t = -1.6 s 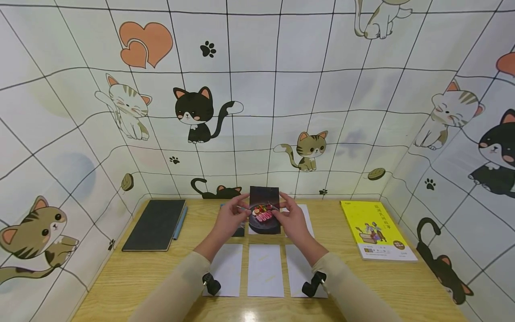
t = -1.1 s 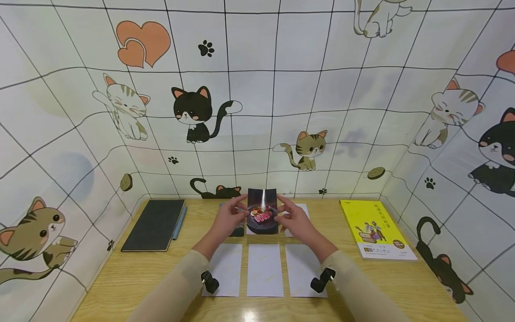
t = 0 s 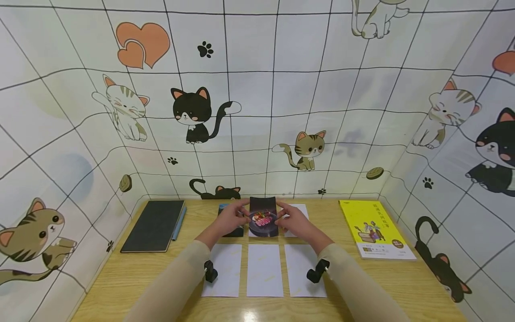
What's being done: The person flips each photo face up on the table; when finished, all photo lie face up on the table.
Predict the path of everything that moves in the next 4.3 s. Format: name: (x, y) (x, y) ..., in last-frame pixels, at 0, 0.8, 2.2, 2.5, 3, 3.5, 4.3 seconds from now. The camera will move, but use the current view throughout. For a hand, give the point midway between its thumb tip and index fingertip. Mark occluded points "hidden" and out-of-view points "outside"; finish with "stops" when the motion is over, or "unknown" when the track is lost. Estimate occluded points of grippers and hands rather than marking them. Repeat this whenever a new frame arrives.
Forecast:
left hand: (253, 210) (254, 214) (254, 217) (254, 218) (255, 217) (255, 217) (280, 220)
right hand: (279, 212) (278, 215) (279, 217) (279, 217) (280, 217) (280, 217) (297, 220)

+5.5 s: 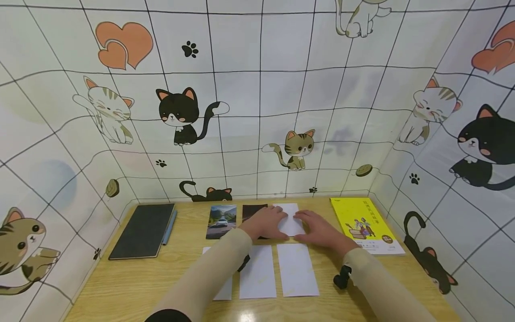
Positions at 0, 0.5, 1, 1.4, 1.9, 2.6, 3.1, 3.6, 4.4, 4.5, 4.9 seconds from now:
orange autumn leaves photo: (288, 220) (288, 220) (288, 219) (288, 220) (288, 219) (288, 217) (288, 215) (289, 213) (290, 210) stops
left hand: (292, 226) (291, 227) (291, 226) (291, 228) (290, 232) (290, 231) (292, 227) (293, 222) (294, 214) (293, 213) (292, 209)
right hand: (298, 227) (298, 229) (297, 229) (298, 229) (298, 230) (296, 230) (297, 227) (297, 222) (297, 212) (297, 210) (298, 202)

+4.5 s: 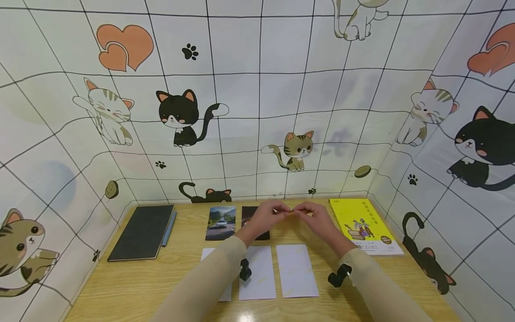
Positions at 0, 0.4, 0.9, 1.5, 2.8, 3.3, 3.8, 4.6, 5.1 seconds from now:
orange autumn leaves photo: (290, 211) (289, 209) (289, 212) (291, 209) (285, 210) (279, 211) (282, 216) (283, 205) (278, 206)
left hand: (293, 214) (291, 210) (292, 208) (292, 215) (276, 206) (269, 199) (275, 206) (274, 203) (269, 198)
right hand: (296, 211) (297, 203) (296, 195) (296, 190) (307, 203) (304, 211) (303, 204) (306, 206) (295, 219)

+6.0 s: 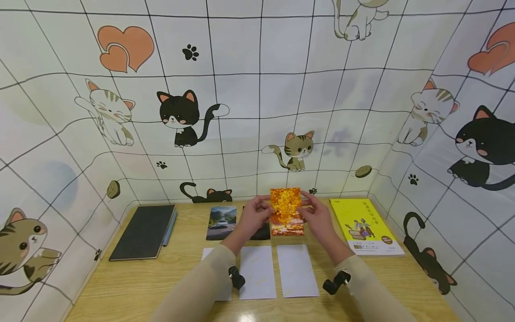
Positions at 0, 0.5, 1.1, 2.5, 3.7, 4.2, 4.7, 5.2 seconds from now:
orange autumn leaves photo: (286, 212) (287, 213) (288, 218) (289, 221) stops
left hand: (276, 203) (276, 205) (277, 212) (279, 220) (279, 220) (271, 222) (240, 244) (216, 272)
right hand: (302, 200) (302, 205) (303, 211) (303, 216) (305, 219) (300, 225) (268, 249) (231, 277)

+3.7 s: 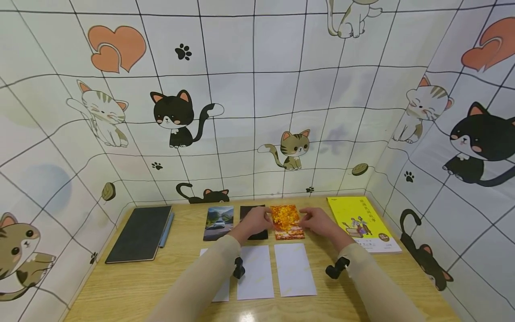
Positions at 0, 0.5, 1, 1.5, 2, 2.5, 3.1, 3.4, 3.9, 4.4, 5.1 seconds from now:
orange autumn leaves photo: (220, 287) (220, 287) (220, 287) (220, 287) (201, 276) (201, 276) (202, 275) (202, 274) (201, 272) (202, 270) (200, 262)
left hand: (276, 220) (268, 222) (237, 244) (213, 272) (208, 283) (209, 283) (210, 287) (210, 291) (210, 291) (210, 293) (209, 280)
right hand: (302, 218) (297, 225) (265, 249) (228, 277) (213, 285) (212, 286) (212, 287) (212, 286) (213, 291) (217, 293) (216, 278)

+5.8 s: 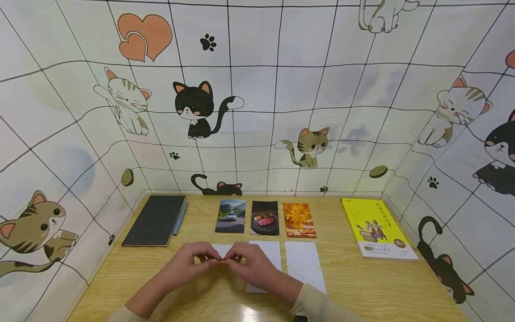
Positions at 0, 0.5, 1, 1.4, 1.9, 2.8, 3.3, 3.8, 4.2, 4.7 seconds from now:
orange autumn leaves photo: (223, 252) (221, 253) (220, 261) (221, 267) (222, 268) (227, 250) (219, 244) (221, 246) (224, 250) (223, 240)
left hand: (222, 262) (222, 254) (221, 245) (221, 240) (222, 239) (227, 255) (211, 242) (210, 235) (215, 241) (209, 238)
right hand: (227, 262) (227, 254) (226, 245) (226, 241) (227, 239) (238, 225) (245, 234) (246, 237) (245, 230) (249, 232)

